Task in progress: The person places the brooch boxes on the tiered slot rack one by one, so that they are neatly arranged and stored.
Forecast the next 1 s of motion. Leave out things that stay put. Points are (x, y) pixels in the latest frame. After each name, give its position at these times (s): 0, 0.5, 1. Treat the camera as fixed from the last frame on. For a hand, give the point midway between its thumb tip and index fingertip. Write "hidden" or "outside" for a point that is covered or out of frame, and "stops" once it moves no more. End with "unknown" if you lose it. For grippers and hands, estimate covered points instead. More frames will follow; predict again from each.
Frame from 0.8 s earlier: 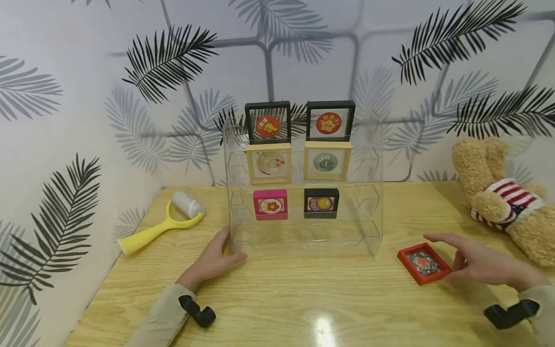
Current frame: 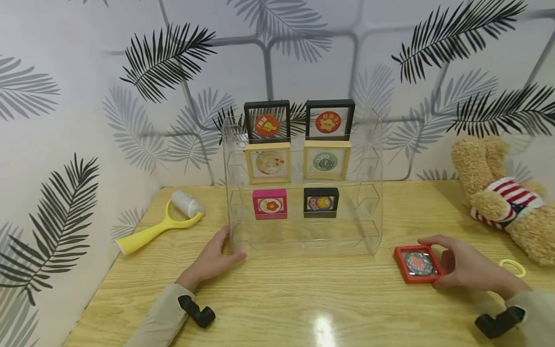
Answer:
red brooch box: (419, 264) (383, 284) hidden
right hand: (413, 254) (379, 273) unknown

